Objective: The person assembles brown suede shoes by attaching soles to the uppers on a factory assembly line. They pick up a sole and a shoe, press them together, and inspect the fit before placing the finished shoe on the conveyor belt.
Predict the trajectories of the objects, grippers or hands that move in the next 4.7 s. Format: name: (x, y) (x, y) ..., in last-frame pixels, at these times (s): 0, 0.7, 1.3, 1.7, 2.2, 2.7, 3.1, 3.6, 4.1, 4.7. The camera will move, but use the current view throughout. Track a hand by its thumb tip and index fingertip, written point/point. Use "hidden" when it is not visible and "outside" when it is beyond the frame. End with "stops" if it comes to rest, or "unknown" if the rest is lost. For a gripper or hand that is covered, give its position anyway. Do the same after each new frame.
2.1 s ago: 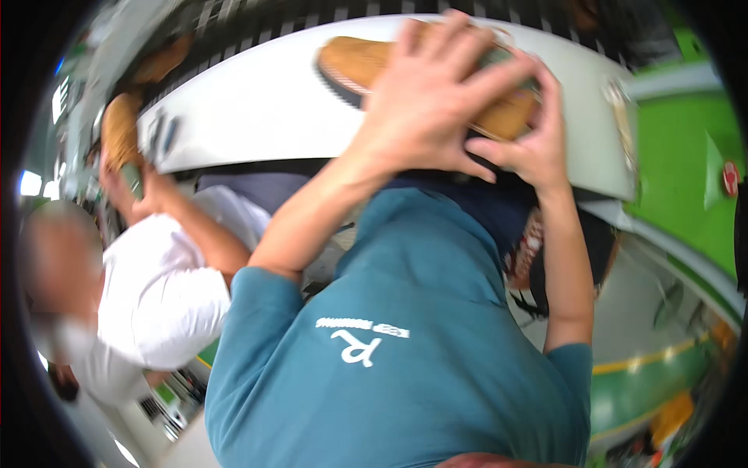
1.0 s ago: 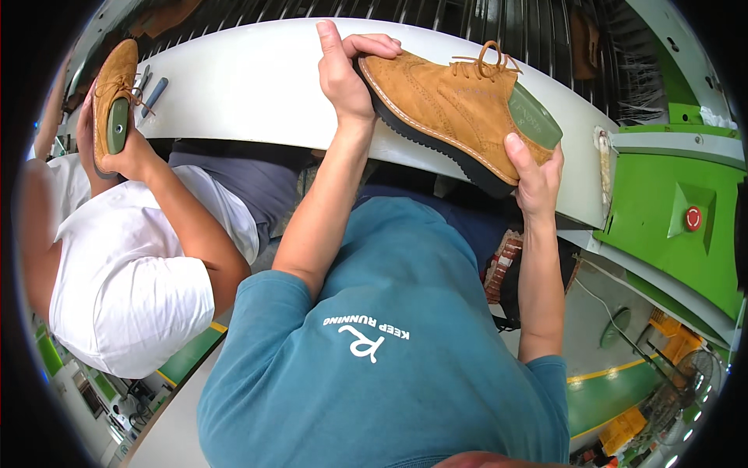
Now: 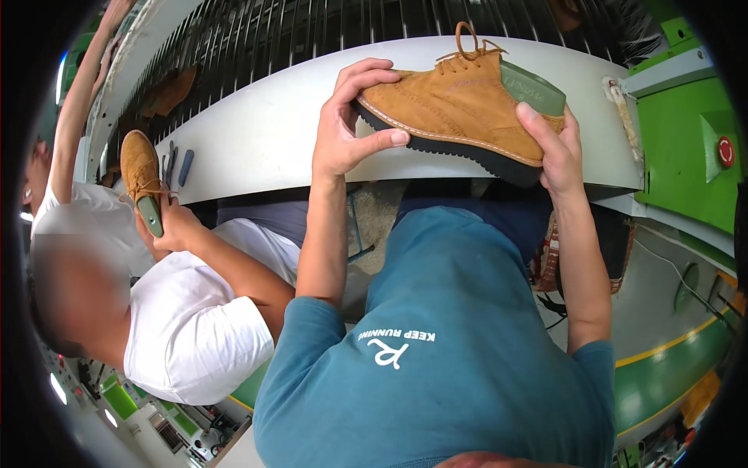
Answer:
brown suede shoe with black sole: (462, 115) (445, 94) (447, 104) (414, 109) (419, 109) (404, 108) (410, 115) (414, 113) (417, 116) (475, 108)
left hand: (409, 142)/(395, 78) (415, 37)/outside outside outside/(390, 14) outside/(402, 13) outside/(403, 13) outside/(402, 11) outside/(400, 14) outside/(399, 17) outside
right hand: (524, 108)/(517, 84) (483, 178)/(516, 126) (449, 217)/(446, 198) (450, 69)/(462, 77) (417, 48)/(460, 56) (412, 56)/(458, 53) (427, 64)/(465, 53) (425, 66)/(465, 59) (435, 86)/(467, 69) (498, 169)/(539, 70)

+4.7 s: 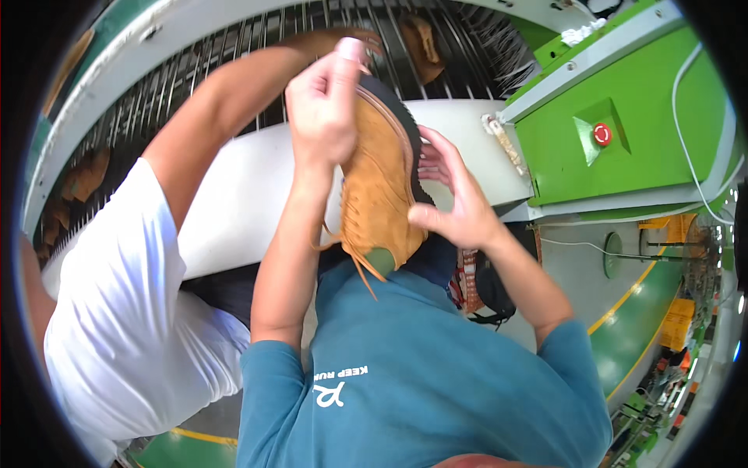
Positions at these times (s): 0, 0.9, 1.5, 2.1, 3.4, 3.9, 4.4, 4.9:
brown suede shoe with black sole: (381, 175) (469, 134) (460, 125) (454, 90) hidden hidden hidden hidden
black sole with tan rim: hidden hidden hidden outside outside outside outside (394, 41)
left hand: (353, 48)/(361, 82) (477, 106)/(451, 45) (455, 86)/(436, 41) (427, 172)/(359, 126) unknown
right hand: (406, 219)/(425, 130) (447, 138)/(471, 70) (461, 112)/(477, 71) (505, 98)/(530, 20) outside unknown

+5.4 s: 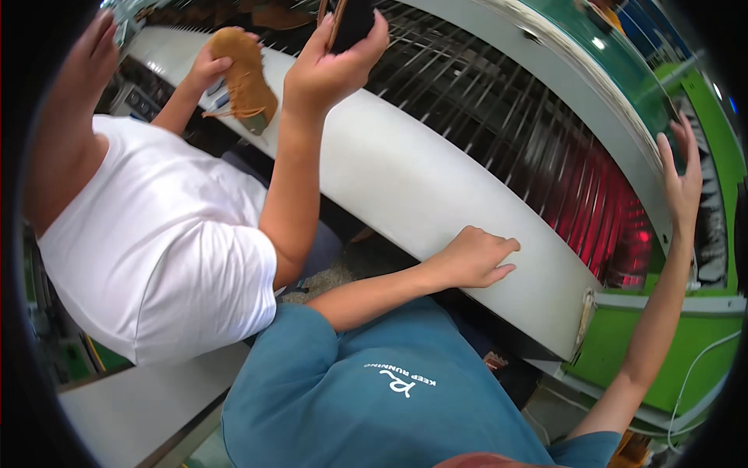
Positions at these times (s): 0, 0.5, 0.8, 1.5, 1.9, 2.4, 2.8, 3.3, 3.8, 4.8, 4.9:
left hand: (509, 270)/(515, 253) (509, 260)/(505, 254) (454, 185)/(496, 167) (492, 276)/(489, 268) (492, 266)/(489, 261) (481, 247)/(479, 247) (489, 243)/(482, 240) (550, 290)/(551, 285) (550, 294)/(552, 287) stops
right hand: (665, 141)/(681, 118) (665, 139)/(675, 126) (658, 130)/(666, 119) (670, 139)/(676, 130) (682, 153)/(692, 152) (668, 147)/(679, 148) (675, 162)/(683, 160) (721, 241)/(720, 243) (707, 223)/(708, 228) (715, 242)/(714, 247) (715, 243)/(714, 248)

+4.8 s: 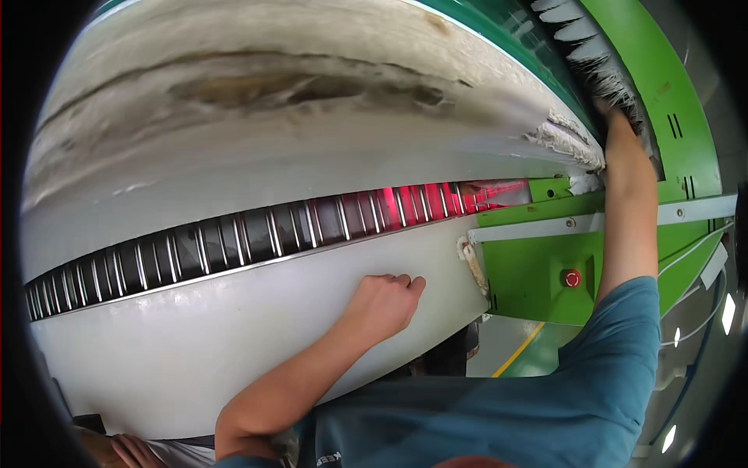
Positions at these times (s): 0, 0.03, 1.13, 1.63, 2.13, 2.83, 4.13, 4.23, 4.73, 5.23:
black sole with tan rim: hidden hidden hidden outside (494, 367) (372, 325) (316, 279) (317, 280) (310, 276) (305, 284)
brown suede upper on green last: hidden hidden hidden hidden hidden (526, 228) (462, 131) (454, 132) (455, 181) (428, 269)
left hand: (412, 293)/(405, 292) (412, 293)/(405, 292) (411, 291)/(408, 282) (406, 283)/(406, 274) (347, 339)/(413, 285) (349, 286)/(343, 261) (279, 207)/(272, 211) (283, 208)/(273, 211) (276, 205)/(262, 206) (284, 218)/(261, 205)
right hand: (584, 64)/(583, 68) (584, 65)/(583, 68) (576, 61)/(577, 63) (584, 29)/(583, 25) (569, 332)/(559, 217) (414, 234)/(396, 198) (433, 152)/(464, 131) (429, 155)/(455, 133) (480, 178)/(449, 179) (492, 287)/(429, 261)

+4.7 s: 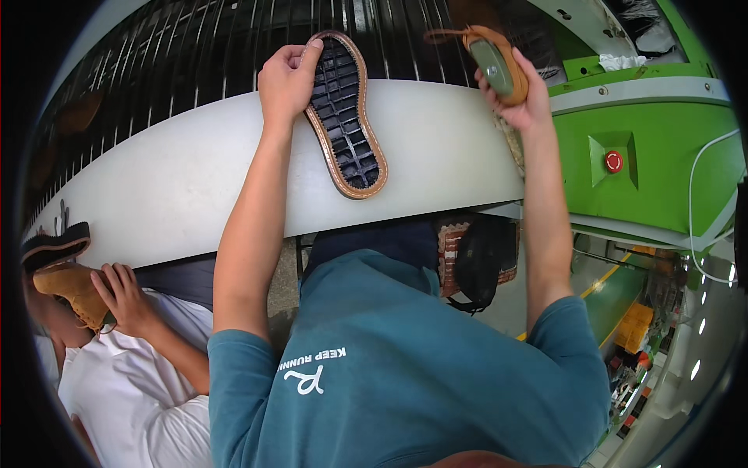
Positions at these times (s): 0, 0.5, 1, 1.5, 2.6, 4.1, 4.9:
black sole with tan rim: (342, 115) (334, 109) (402, 99) (322, 134) (318, 133) (399, 83) (409, 109)
brown suede upper on green last: (496, 64) (462, 126) (485, 132) (478, 120) (460, 113) (482, 122) (480, 138)
left hand: (319, 43)/(308, 55) (323, 44)/(306, 43) (425, 46)/(395, 5) (251, 95)/(197, 82) (295, 76)/(264, 60) (435, 30)/(417, 7) (451, 62)/(438, 21)
right hand: (515, 52)/(486, 53) (524, 138)/(459, 104) (487, 166)/(508, 110) (498, 145)/(502, 108) (480, 152)/(481, 104) (497, 163)/(498, 122) (469, 191)/(499, 147)

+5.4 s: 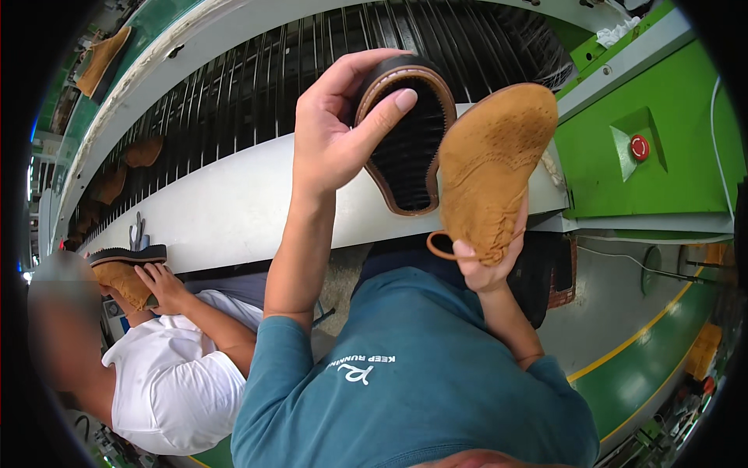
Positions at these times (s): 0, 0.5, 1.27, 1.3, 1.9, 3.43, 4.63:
black sole with tan rim: (407, 138) (394, 109) (390, 105) (391, 103) (389, 94) (389, 91) (383, 99)
brown suede upper on green last: (491, 170) (432, 195) (424, 192) (423, 191) (425, 182) hidden (401, 189)
left hand: (411, 96)/(401, 56) (396, 115)/(393, 71) (419, 139)/(396, 68) (406, 123)/(394, 67) (428, 145)/(392, 61) (427, 145)/(382, 72) (403, 157)/(366, 82)
right hand: (458, 244)/(515, 174) (415, 282)/(463, 190) (411, 275)/(461, 186) (411, 274)/(461, 186) (412, 268)/(465, 179) unknown

